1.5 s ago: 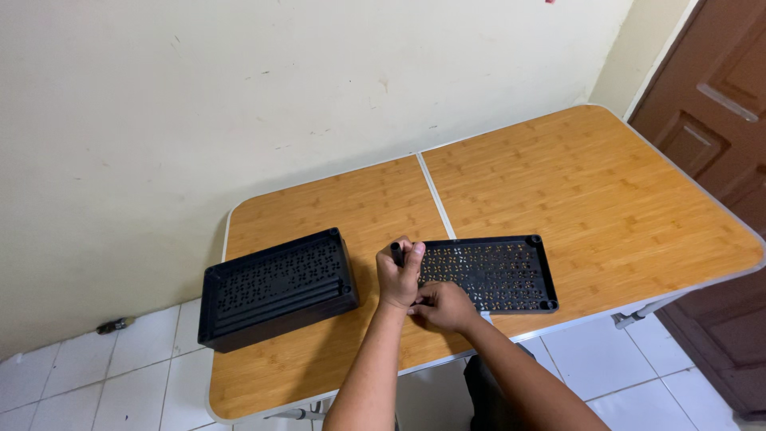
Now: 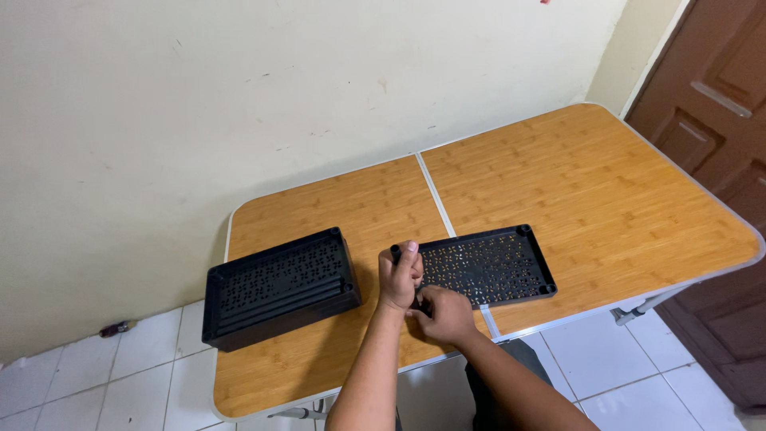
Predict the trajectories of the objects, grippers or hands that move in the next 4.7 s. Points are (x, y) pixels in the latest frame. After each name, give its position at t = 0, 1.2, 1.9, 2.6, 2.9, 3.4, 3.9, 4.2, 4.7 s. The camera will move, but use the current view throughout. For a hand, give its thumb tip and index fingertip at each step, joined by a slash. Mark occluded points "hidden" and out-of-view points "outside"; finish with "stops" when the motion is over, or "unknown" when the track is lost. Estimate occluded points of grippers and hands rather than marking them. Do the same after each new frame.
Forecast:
black perforated plastic tray: (475, 268) (463, 255) (461, 256) (445, 249) (444, 247) (440, 248) (433, 251) stops
black plastic tube: (406, 273) (429, 289) (435, 289) (443, 283) (443, 274) (454, 269) (457, 264) (459, 263) (464, 262)
left hand: (412, 242)/(410, 268) (421, 261)/(430, 284) (448, 265)/(439, 289) (460, 266)/(443, 285) (461, 261)/(444, 279) (472, 249)/(466, 275) (477, 246)/(471, 265) (476, 245)/(469, 268) (484, 241)/(476, 264)
right hand: (410, 313)/(424, 306) (429, 323)/(441, 314) (442, 327)/(438, 316) (445, 319)/(441, 306) (440, 314)/(440, 301) (445, 306)/(445, 273) (449, 306)/(448, 283) (465, 309)/(462, 298) (473, 308)/(463, 298)

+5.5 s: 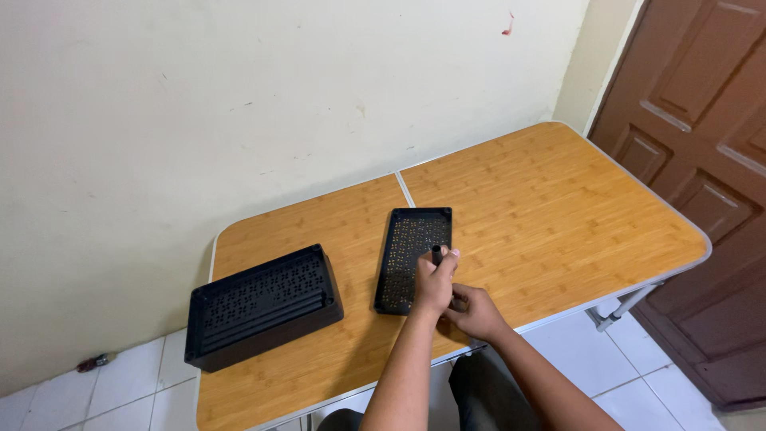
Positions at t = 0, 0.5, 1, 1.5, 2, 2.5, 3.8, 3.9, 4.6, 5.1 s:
black plastic tube: (438, 268) (431, 275) (437, 290) (440, 284) stops
black plastic tube: hidden hidden hidden hidden hidden (275, 314) (259, 300) (262, 295) (281, 276) (316, 279)
left hand: (456, 250)/(448, 270) (454, 262)/(440, 269) (400, 300)/(378, 278) (350, 345)/(325, 319) (286, 366)/(267, 348) (241, 340)/(229, 329) (218, 304)/(220, 304) (219, 300)/(221, 302) (250, 275)/(220, 274) (310, 270)/(303, 259)
right hand: (443, 310)/(445, 296) (453, 305)/(456, 283) (449, 321)/(453, 299) (415, 351)/(417, 327) (360, 358)/(361, 332) (319, 326)/(321, 305) (296, 289)/(293, 287) (298, 291)/(293, 282) (332, 281)/(333, 270) (358, 302)/(357, 288)

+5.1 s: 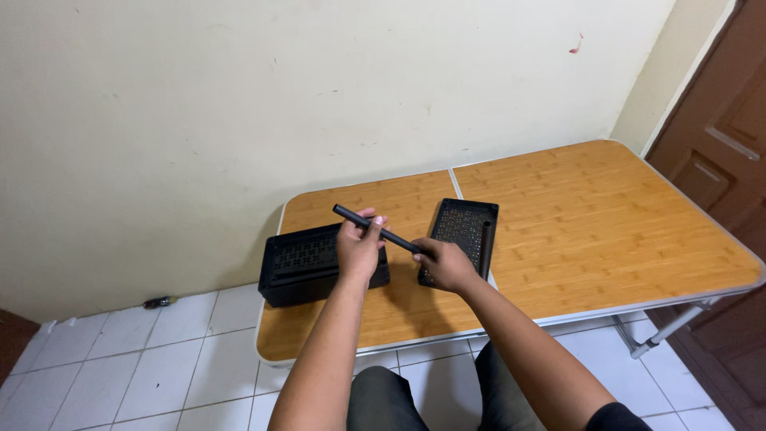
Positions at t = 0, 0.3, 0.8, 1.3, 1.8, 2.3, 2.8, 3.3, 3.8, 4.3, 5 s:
black perforated plastic tray: (461, 241) (461, 241) (459, 242) (460, 245) (462, 245) (464, 248) (465, 249) (469, 254) (469, 255) (466, 252) (461, 253)
black plastic tube: (379, 231) (397, 236) (404, 240) (407, 243) (411, 243) (421, 240) (431, 249) (432, 251) stops
left hand: (378, 220)/(373, 212) (399, 224)/(397, 218) (413, 230)/(409, 226) (414, 231)/(411, 227) (419, 232)/(414, 232) (432, 230)/(428, 225) (449, 228)/(438, 247) (448, 231)/(434, 249) (453, 234)/(433, 253) (448, 233)/(439, 250) (448, 241)/(439, 257)
right hand: (413, 256)/(412, 246) (424, 268)/(423, 256) (422, 271)/(420, 262) (423, 270)/(419, 261) (420, 272)/(416, 264) (426, 279)/(425, 272) (437, 285)/(436, 278) (438, 288)/(434, 276) (435, 289)/(436, 280) (435, 290)/(438, 284) (436, 295)/(436, 286)

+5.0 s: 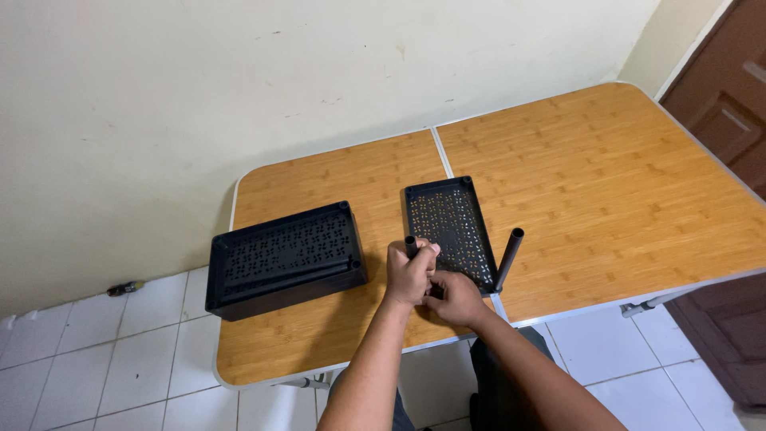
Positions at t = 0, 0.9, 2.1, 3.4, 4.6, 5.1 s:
left hand: (434, 246)/(424, 268) (440, 241)/(423, 265) (423, 249)/(422, 256) (428, 249)/(422, 268) (431, 243)/(419, 266) (412, 245)/(426, 252)

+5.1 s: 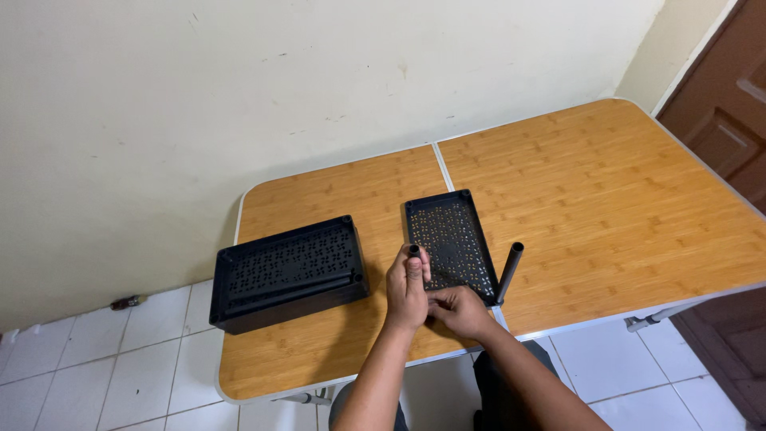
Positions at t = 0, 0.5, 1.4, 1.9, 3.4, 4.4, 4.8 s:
left hand: (414, 255)/(428, 262) (425, 258)/(427, 270) (438, 256)/(422, 277) (437, 253)/(429, 266) (415, 249)/(419, 258) (432, 261)/(424, 277) (435, 259)/(423, 274)
right hand: (426, 309)/(419, 301) (426, 308)/(419, 303) (423, 310)/(419, 303) (432, 302)/(421, 278) (426, 304)/(413, 299) stops

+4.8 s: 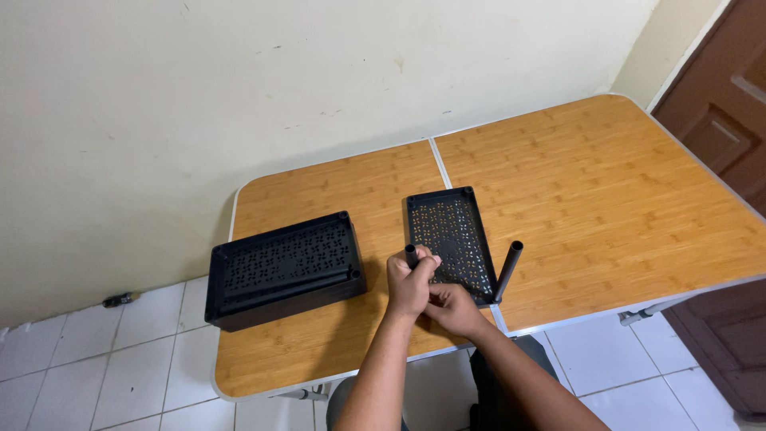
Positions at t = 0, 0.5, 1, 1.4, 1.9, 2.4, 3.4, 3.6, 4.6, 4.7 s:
black perforated plastic tray: (449, 247) (452, 251) (468, 253) (478, 258) (483, 272) (471, 264) (453, 254) (450, 253) (444, 260) (445, 259)
black plastic tube: (506, 271) (506, 271) (541, 262) (571, 238) (578, 224) (538, 185) (473, 161) (456, 159) (402, 169) (401, 170)
black plastic tube: (418, 272) (418, 273) (452, 284) (507, 291) (557, 293) (565, 241) (534, 192) (521, 182) (474, 164) (471, 163)
left hand: (434, 259)/(423, 274) (434, 252)/(424, 273) (426, 271)/(422, 257) (433, 299)/(429, 287) (418, 308)/(426, 279) (416, 310)/(439, 299) (444, 321)/(461, 297) (459, 317)/(465, 295) (426, 305)/(404, 274) (428, 306)/(405, 275)
right hand: (420, 305)/(416, 303) (425, 304)/(422, 297) (447, 311)/(449, 302) (499, 317)/(495, 314) (542, 323)/(534, 323) (550, 275)/(549, 264) (473, 282)/(502, 253) (466, 286)/(486, 258) (480, 267)/(476, 243) (481, 264)/(473, 241)

